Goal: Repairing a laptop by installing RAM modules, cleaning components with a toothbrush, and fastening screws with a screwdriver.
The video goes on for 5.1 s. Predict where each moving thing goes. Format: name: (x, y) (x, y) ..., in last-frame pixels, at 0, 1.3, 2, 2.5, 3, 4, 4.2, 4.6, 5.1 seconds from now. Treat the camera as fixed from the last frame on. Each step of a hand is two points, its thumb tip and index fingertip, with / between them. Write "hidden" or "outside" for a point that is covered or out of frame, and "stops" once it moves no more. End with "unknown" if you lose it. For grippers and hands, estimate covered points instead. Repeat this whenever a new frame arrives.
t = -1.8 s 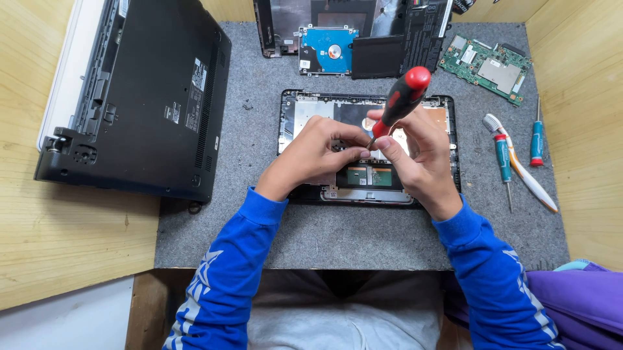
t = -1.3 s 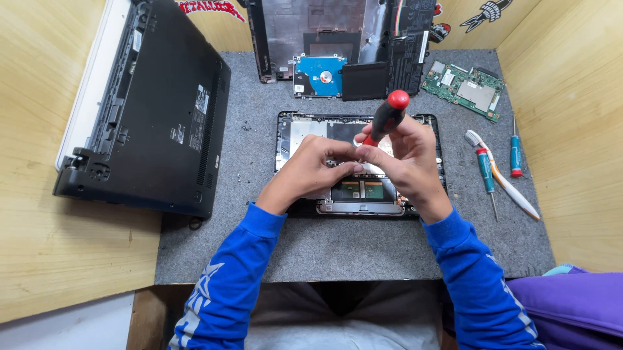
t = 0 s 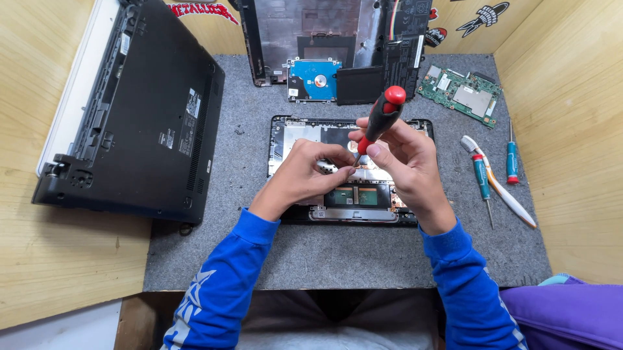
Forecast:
red and black screwdriver: (378, 122) (373, 142) (419, 124) (413, 127) (410, 128) (444, 130) (432, 137) (426, 141) (424, 143)
left hand: (351, 172)/(357, 168) (351, 178)/(359, 182) (234, 230)/(225, 211) (234, 212)/(238, 209) (237, 202)/(237, 210) (323, 141)/(332, 150) (324, 139)/(331, 151) (320, 142)/(326, 155) (315, 139)/(329, 146)
right hand: (363, 148)/(359, 122) (344, 167)/(357, 149) (384, 126)/(402, 128) (382, 132)/(396, 127) (380, 135)/(394, 131) (415, 128)/(431, 120) (400, 134)/(419, 127) (394, 138)/(402, 132) (390, 139)/(406, 136)

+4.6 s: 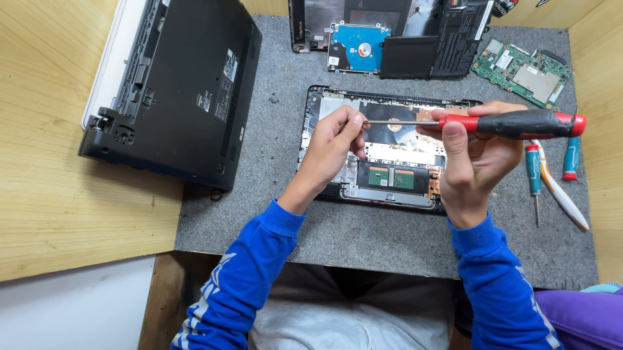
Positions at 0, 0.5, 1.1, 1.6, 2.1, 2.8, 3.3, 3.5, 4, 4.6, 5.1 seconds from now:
red and black screwdriver: (490, 124) (487, 127) (492, 126) (501, 122) (499, 110) (494, 118) (490, 130) (493, 126) (482, 132) (472, 146) (488, 133)
left hand: (360, 117)/(365, 132) (355, 114)/(368, 123) (361, 116)/(367, 130) (362, 117)/(366, 136) (366, 118)/(366, 137) (357, 116)/(366, 135) (358, 114)/(367, 132) (357, 114)/(367, 132) (359, 112)/(362, 132) (359, 114)/(359, 132) (359, 112)/(375, 119)
right hand: (451, 119)/(459, 112) (447, 119)/(464, 117) (453, 122)/(475, 113) (461, 118)/(490, 109) (463, 111)/(483, 100) (458, 118)/(472, 112) (452, 127)/(470, 121) (454, 124)/(471, 120) (447, 130)/(467, 121) (440, 145)/(456, 133) (452, 130)/(469, 125)

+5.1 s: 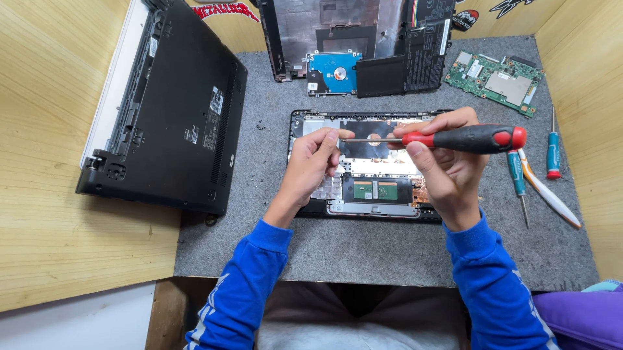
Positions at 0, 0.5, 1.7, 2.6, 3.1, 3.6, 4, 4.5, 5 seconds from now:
red and black screwdriver: (445, 140) (452, 135) (433, 131) (411, 143) (407, 145) (421, 141) (425, 141) (426, 140) (440, 132)
left hand: (335, 131)/(352, 136) (344, 142)/(354, 140) (332, 121)/(342, 119) (343, 141)/(346, 148) (344, 179)/(352, 158) (348, 168)/(343, 168) (351, 165)/(346, 167) (349, 163)/(346, 165) (343, 160)/(346, 159)
right hand: (412, 140)/(427, 134) (418, 132)/(435, 127) (402, 137)/(422, 126) (382, 147)/(403, 135) (379, 150)/(398, 137) (392, 141)/(416, 132) (396, 140)/(418, 133) (397, 140)/(417, 131) (419, 131)/(433, 125)

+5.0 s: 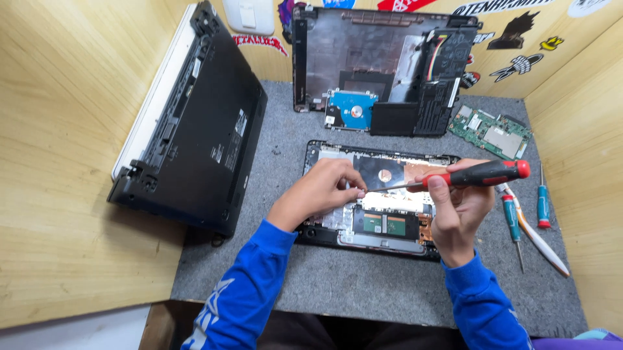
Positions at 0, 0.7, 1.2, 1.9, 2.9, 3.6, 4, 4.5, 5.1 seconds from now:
red and black screwdriver: (459, 178) (449, 181) (439, 185) (433, 184) (437, 190) (443, 188) (439, 188) (437, 190) (454, 188)
left hand: (360, 194)/(362, 193) (358, 198)/(360, 198) (356, 197)/(359, 199) (352, 204)/(362, 193) (358, 206)/(354, 204) (358, 199)/(358, 198) (353, 198)/(362, 197) (355, 196)/(367, 195) (361, 192)/(369, 187)
right hand: (440, 175)/(452, 171) (424, 179)/(437, 173) (414, 184)/(431, 178) (406, 186)/(426, 175) (410, 188)/(428, 181) (419, 186)/(437, 179) (413, 186)/(431, 178) (409, 188)/(429, 180) (426, 184)/(447, 179)

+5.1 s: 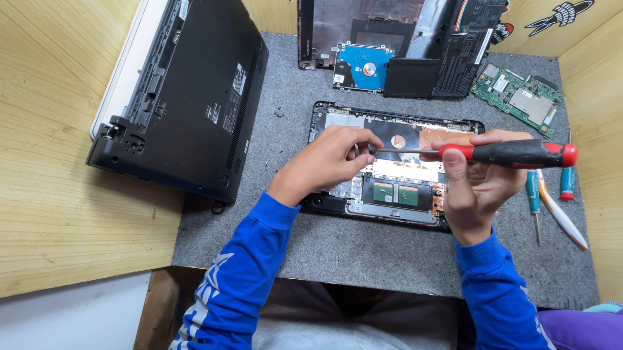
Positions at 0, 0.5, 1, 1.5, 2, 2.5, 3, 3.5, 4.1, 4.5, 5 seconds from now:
red and black screwdriver: (483, 153) (508, 139) (521, 141) (519, 141) (517, 143) (521, 145) (534, 155) (526, 158) (489, 163) (511, 162) (512, 162)
left hand: (373, 157)/(382, 151) (389, 148)/(392, 146) (388, 148)/(394, 138) (376, 135)/(391, 130) (375, 140)/(389, 142) (387, 142)/(390, 140) (387, 132)/(390, 135) (385, 127)/(382, 146) (387, 133)/(379, 147) (385, 127)/(374, 143) (385, 126)/(375, 143)
right hand: (452, 148)/(475, 142) (478, 134)/(500, 128) (490, 134)/(512, 130) (487, 135)/(510, 129) (486, 136)/(509, 130) (488, 137)/(512, 132) (503, 145)/(527, 142) (496, 148)/(518, 145) (455, 156)/(463, 159) (479, 154)/(500, 152) (479, 155)/(504, 150)

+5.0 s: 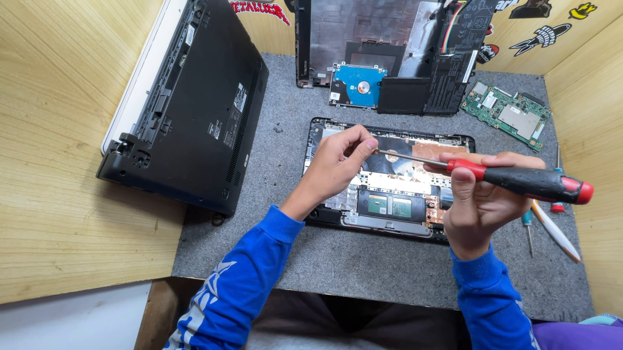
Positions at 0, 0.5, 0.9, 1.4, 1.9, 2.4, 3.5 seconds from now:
red and black screwdriver: (494, 175) (483, 176) (482, 167) (492, 164) (481, 163) (470, 163) (450, 159)
left hand: (376, 141)/(368, 157) (373, 138)/(369, 155) (361, 132)/(369, 146) (378, 155)/(387, 155) (372, 157)/(377, 154) (367, 159)/(375, 156) (361, 169)/(363, 159)
right hand: (463, 168)/(487, 163) (450, 169)/(477, 163) (453, 158)/(467, 158) (462, 153)/(482, 151) (450, 155)/(472, 151) (440, 158)/(459, 153) (423, 161)/(440, 141)

